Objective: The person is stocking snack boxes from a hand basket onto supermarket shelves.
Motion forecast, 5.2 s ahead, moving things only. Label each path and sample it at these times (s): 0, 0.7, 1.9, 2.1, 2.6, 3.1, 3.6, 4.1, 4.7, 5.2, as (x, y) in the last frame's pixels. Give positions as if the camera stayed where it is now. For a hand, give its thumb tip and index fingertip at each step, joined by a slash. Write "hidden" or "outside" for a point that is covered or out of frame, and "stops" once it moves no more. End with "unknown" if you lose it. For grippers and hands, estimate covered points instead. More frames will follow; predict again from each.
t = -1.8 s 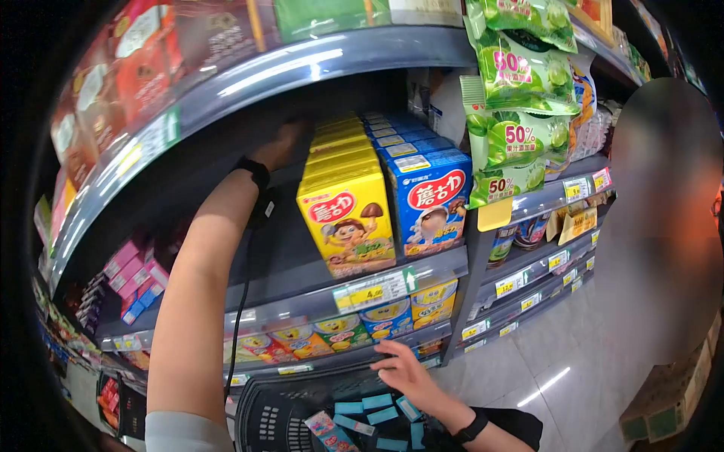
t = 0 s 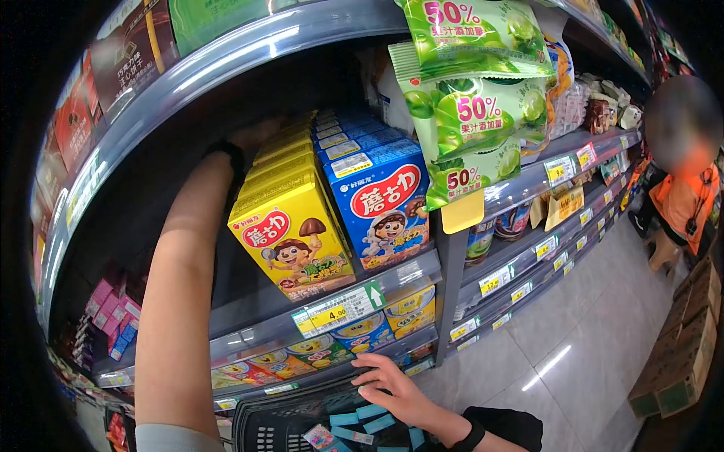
row of yellow snack boxes: (288, 215) (285, 216) (290, 217) (290, 216) (290, 216) (292, 217) (294, 211) (296, 209) (299, 212) (307, 218)
left hand: (285, 101)/(284, 102) (288, 102)/(285, 102) (269, 133)/(274, 126) (270, 127)/(272, 122) (284, 127)/(292, 127) (267, 116)/(281, 123) (252, 137)/(285, 136) (254, 170)/(287, 166) (241, 225)/(289, 206) (197, 327)/(254, 295)

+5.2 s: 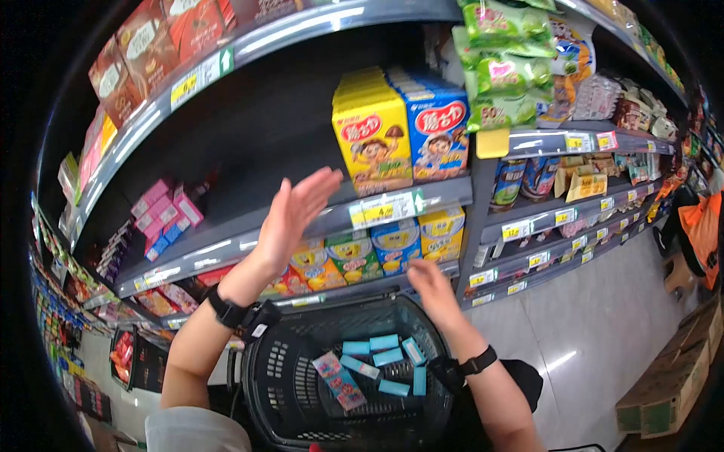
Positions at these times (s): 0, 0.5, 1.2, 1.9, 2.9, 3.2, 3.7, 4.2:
black shopping basket: (348, 373) (364, 376) (338, 397) (318, 377) (280, 384) (286, 391) stops
light blue snack box: (388, 357) (388, 357) (388, 357) (388, 357) (347, 373) (300, 376) (299, 385) (314, 359)
light blue snack box: (384, 342) (384, 342) (384, 342) (384, 342) (363, 357) (312, 354) (308, 370) (279, 338)
left hand: (287, 179)/(330, 174) (278, 351)/(277, 343) (252, 350)/(250, 340) (236, 346)/(241, 341) (222, 339)/(223, 328) (245, 360)/(251, 340) (261, 376)/(284, 378) (240, 362)/(248, 345)
right hand: (412, 273)/(412, 264) (412, 331)/(439, 315) (394, 330)/(405, 305) (377, 335)/(388, 316) (335, 374)/(345, 355) (279, 362)/(289, 341) (284, 349)/(291, 356) (294, 335)/(309, 337)

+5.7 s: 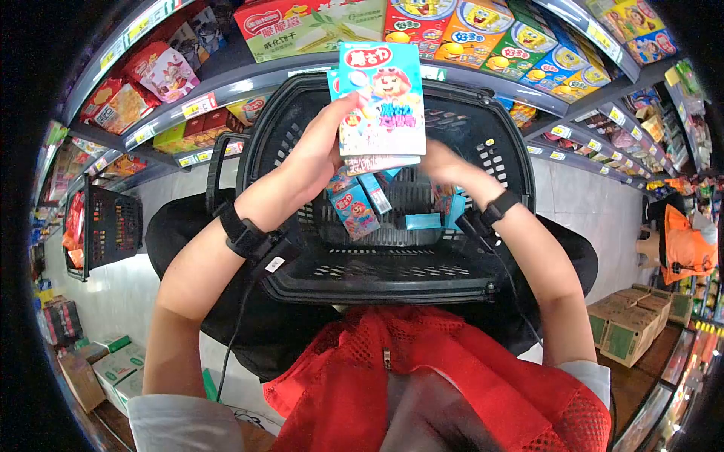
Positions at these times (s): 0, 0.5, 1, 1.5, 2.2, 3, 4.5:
light blue snack box: (382, 99) (338, 98) (363, 94) (378, 99) (415, 111) outside outside
light blue snack box: (337, 96) (292, 97) (310, 93) (325, 90) (355, 114) hidden hidden
light blue snack box: (422, 221) (400, 183) (487, 149) (467, 115) (458, 129) (539, 112) (517, 105)
left hand: (357, 95)/(380, 106) (331, 109)/(333, 98) (334, 100)/(347, 100) (347, 105)/(354, 102) (328, 100)/(345, 107) (482, 4)/outside unknown
right hand: (400, 153)/(399, 152) (408, 178)/(404, 160) (512, 119)/(489, 116) (497, 106)/(459, 96) (491, 110)/(444, 100) (611, 123)/(576, 91) (598, 130)/(586, 112)

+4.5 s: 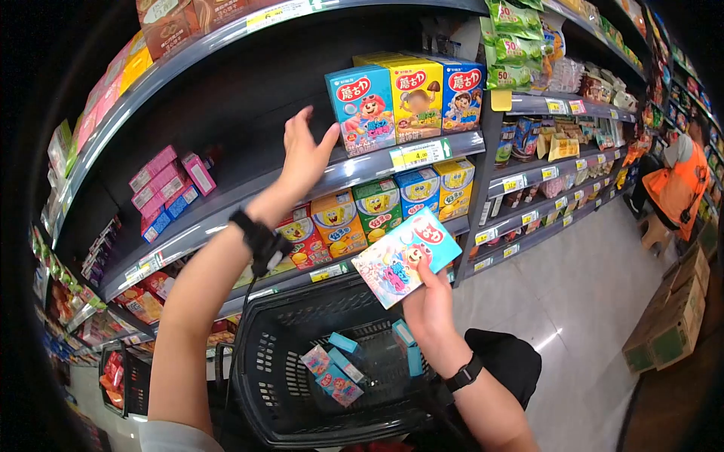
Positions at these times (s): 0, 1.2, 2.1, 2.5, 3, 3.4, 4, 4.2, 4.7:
light blue snack box: (364, 111) (328, 107) hidden hidden hidden hidden hidden hidden hidden
light blue snack box: (333, 102) (319, 98) hidden hidden hidden hidden hidden hidden hidden
light blue snack box: (407, 258) (364, 115) stops
light blue snack box: (414, 360) (414, 360) (414, 360) (414, 360) (397, 350) (353, 345) (277, 336) (271, 321) (239, 311)
light blue snack box: (403, 333) (403, 333) (403, 333) (403, 333) (403, 333) (403, 333) (403, 333) (403, 333) (361, 340)
left hand: (337, 130)/(306, 107) (332, 121)/(334, 104) (353, 233)/(359, 211) (414, 367)/(407, 348) (406, 366)/(390, 335) (338, 329)/(336, 326) (268, 329)/(277, 324) (254, 314)/(266, 311) (226, 307)/(238, 299)
right hand: (421, 258)/(416, 246) (379, 271)/(378, 247) (453, 230)/(446, 230) (505, 228)/(492, 220) (493, 226)/(478, 222) (424, 242)/(419, 236) (304, 370)/(299, 355) (371, 321)/(384, 308) (366, 328)/(377, 323)

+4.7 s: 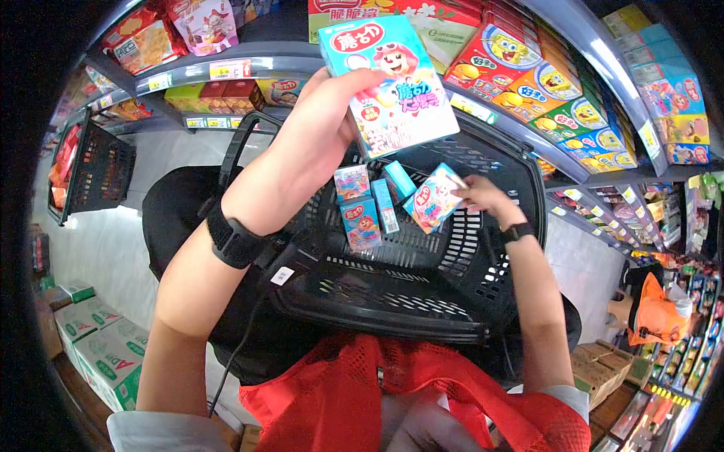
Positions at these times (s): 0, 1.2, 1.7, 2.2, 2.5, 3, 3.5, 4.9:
light blue snack box: (388, 86) (528, 303) (638, 363) hidden hidden hidden hidden hidden
light blue snack box: (436, 198) (473, 214) (471, 209) (518, 218) hidden (624, 8) (630, 20) hidden
left hand: (371, 63)/(390, 65) (433, 158)/(421, 136) (415, 150)/(430, 154) (527, 207)/(489, 142) unknown
right hand: (452, 191)/(458, 190) (488, 212)/(484, 193) (504, 203)/(486, 184) (547, 216)/(554, 175) (669, 271)/(670, 210) (660, 233)/(651, 193) (648, 221)/(648, 189) (629, 207)/(616, 179)

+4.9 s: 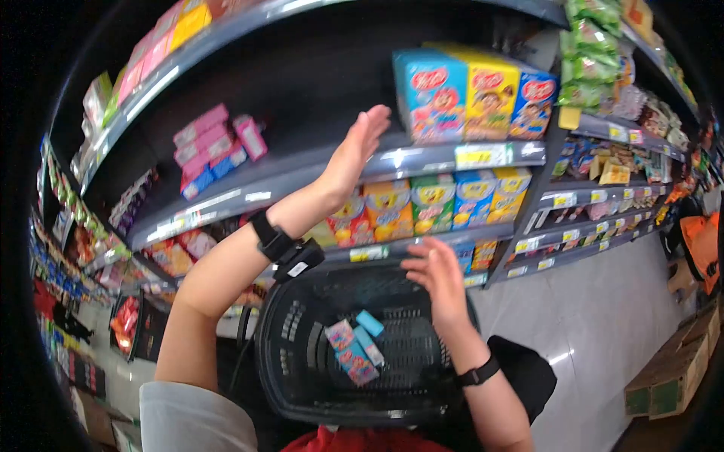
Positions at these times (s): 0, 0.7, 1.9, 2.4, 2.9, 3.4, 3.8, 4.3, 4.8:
light blue snack box: (370, 323) (365, 322) (262, 269) (269, 272) (281, 303) (262, 282) (274, 293) (301, 307) (310, 340)
light blue snack box: (369, 347) (369, 347) (365, 365) (361, 310) (308, 307) (301, 282) (315, 275) (349, 320) (340, 347)
left hand: (364, 112)/(382, 110) (286, 292)/(291, 283) (251, 264)/(267, 261) (263, 271)/(272, 266) (276, 291)/(302, 296) (274, 294)/(276, 276) (278, 293)/(283, 281) (291, 303)/(305, 298) (313, 328)/(329, 322)
right hand: (435, 252)/(425, 239) (365, 333)/(377, 320) (364, 367)/(365, 351) (346, 292)/(348, 287) (322, 338)/(306, 334) (318, 313)/(328, 299) (339, 291)/(334, 290) (340, 282)/(339, 268) (327, 308)/(329, 303)

